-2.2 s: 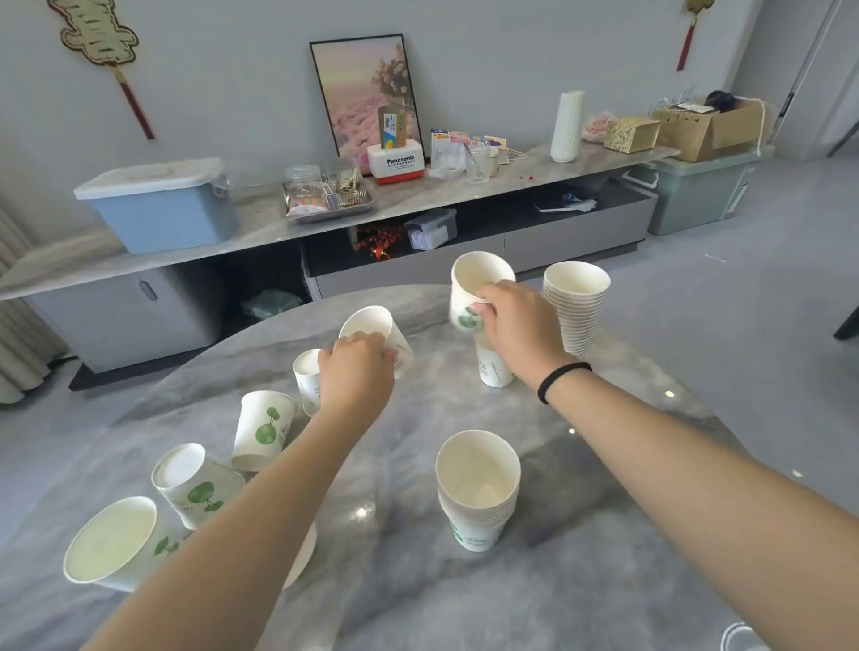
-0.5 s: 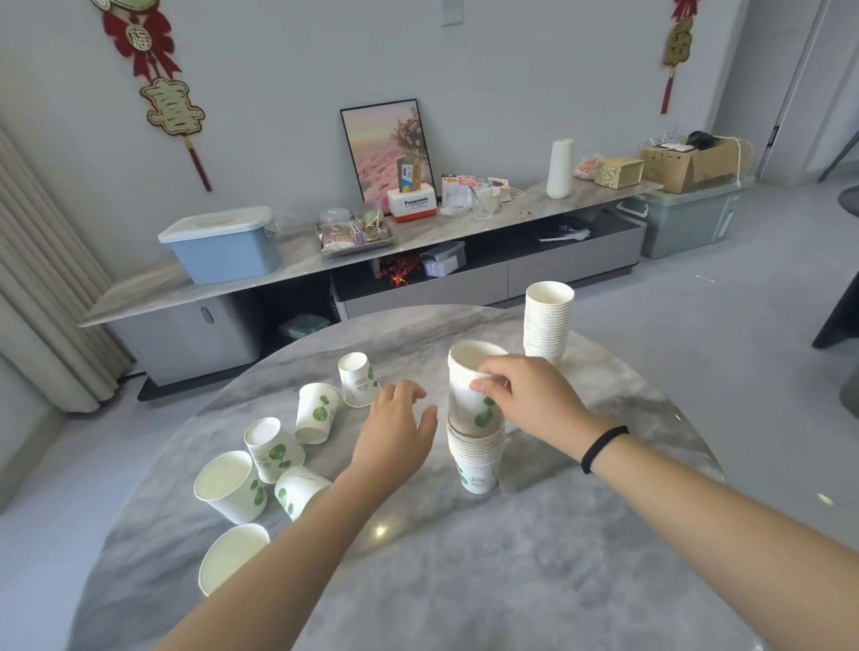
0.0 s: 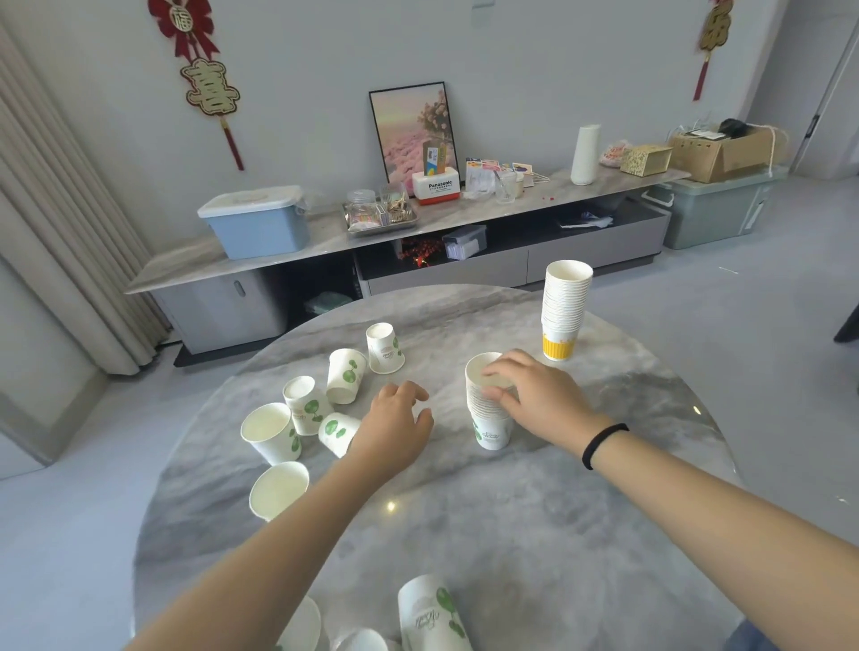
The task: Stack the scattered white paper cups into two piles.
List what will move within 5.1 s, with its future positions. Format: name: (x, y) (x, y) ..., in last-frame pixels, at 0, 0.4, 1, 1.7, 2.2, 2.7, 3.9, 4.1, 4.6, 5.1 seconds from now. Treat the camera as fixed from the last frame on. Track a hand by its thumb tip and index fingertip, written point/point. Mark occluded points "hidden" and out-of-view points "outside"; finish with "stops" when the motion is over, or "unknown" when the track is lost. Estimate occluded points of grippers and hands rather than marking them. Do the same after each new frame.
white paper cup with green print: (279, 491) (279, 491) (279, 491) (279, 491) (279, 491) (279, 491) (279, 491) (279, 491) (325, 463) (296, 446)
white paper cup with green print: (361, 642) (361, 642) outside (372, 636) (372, 636) hidden hidden hidden hidden hidden
white paper cup with green print: (432, 616) (432, 616) (436, 614) (417, 482) (358, 497) (388, 558) (268, 450) (289, 428) (360, 411) hidden
left hand: (426, 406)/(423, 392) (435, 561)/(432, 545) outside/(385, 619) (361, 521)/(379, 516) (364, 525)/(335, 478) (394, 602)/(371, 516) (251, 483)/(226, 444) (262, 449)/(245, 417) (338, 473)/(304, 468) (310, 473)/(297, 429)
right hand: (483, 386)/(482, 370) (445, 579)/(439, 535) outside/(400, 624) (429, 492)/(425, 524) (412, 509)/(382, 500) (402, 550)/(385, 548) (258, 446)/(240, 441) (284, 427)/(278, 413) (350, 398)/(349, 368) (295, 412)/(287, 403)

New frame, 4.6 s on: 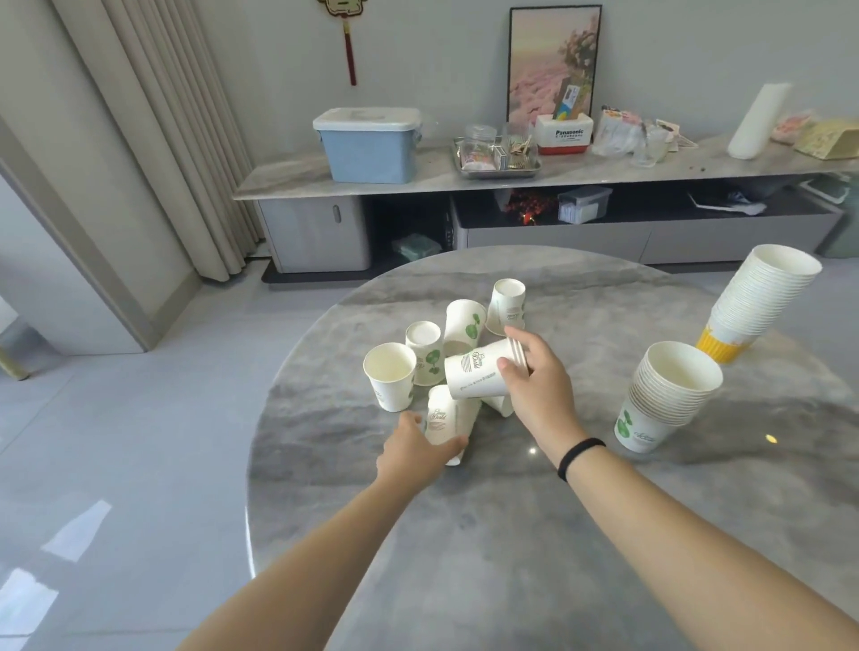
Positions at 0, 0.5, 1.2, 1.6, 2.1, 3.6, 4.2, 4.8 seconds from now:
white paper cup with green print: (506, 306) (506, 306) (506, 306) (506, 306) (506, 306) (506, 306) (511, 304) (489, 294)
white paper cup with green print: (463, 326) (463, 326) (463, 326) (463, 326) (463, 326) (498, 325) (550, 314) (546, 300)
white paper cup with green print: (425, 352) (425, 352) (425, 352) (425, 352) (425, 352) (552, 312) hidden hidden
white paper cup with green print: (392, 376) (392, 376) (391, 390) (520, 344) hidden hidden hidden hidden
white paper cup with green print: (501, 404) (501, 404) (501, 404) (501, 404) (497, 387) hidden hidden hidden
white paper cup with green print: (450, 420) (439, 399) hidden hidden hidden hidden hidden hidden
left hand: (468, 437)/(421, 419) (450, 432)/(435, 379) (416, 400)/(393, 367) (466, 401)/(474, 340) (503, 409)/(497, 355) (502, 345)/(496, 307) (525, 287)/(520, 268) (494, 277)/(494, 276)
right hand: (503, 359)/(504, 325) (448, 362)/(435, 349) (384, 371)/(375, 332) (542, 333)/(556, 289) (511, 365)/(522, 340) (572, 300)/(582, 271) (575, 298)/(596, 270) (582, 292)/(600, 269)

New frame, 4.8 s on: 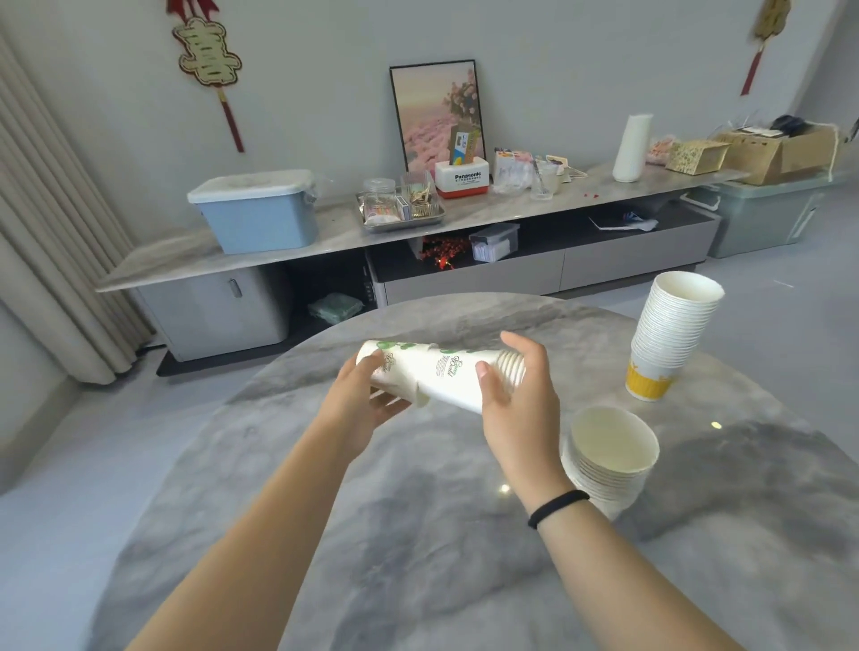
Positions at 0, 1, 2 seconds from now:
stack of white paper cups with green print: (608, 460) (596, 475) (740, 391)
left hand: (386, 355)/(389, 352) (594, 473)/(562, 411) (776, 321)/(756, 365)
right hand: (483, 365)/(500, 333) (589, 414)/(560, 335) (845, 304)/(759, 359)

